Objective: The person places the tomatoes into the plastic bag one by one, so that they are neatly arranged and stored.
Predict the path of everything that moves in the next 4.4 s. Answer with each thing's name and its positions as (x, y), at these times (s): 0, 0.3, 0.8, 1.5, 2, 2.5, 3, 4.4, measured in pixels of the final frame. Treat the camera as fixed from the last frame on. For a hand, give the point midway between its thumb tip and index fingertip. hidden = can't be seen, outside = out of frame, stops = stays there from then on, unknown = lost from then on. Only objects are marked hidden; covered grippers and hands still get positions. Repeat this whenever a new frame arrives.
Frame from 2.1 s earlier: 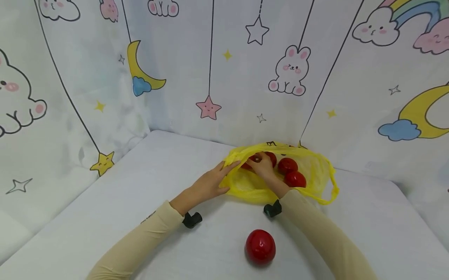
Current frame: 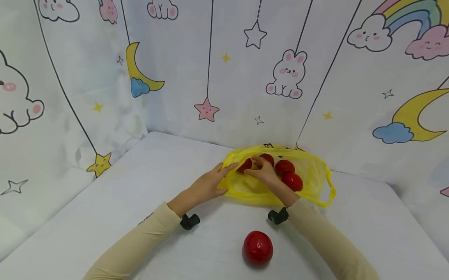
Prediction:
red tomato: (257, 248) (257, 248) (257, 248) (257, 248) (257, 248) (256, 247) (257, 247) (265, 189)
right hand: (250, 164) (252, 167) (255, 174) (256, 197) (257, 221) (257, 243) (257, 245) (268, 185)

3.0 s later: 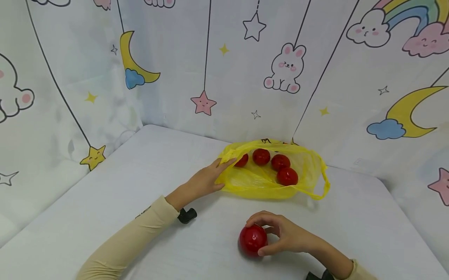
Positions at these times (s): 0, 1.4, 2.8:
red tomato: (253, 240) (262, 183) (257, 173)
right hand: (254, 238) (265, 180) (259, 168)

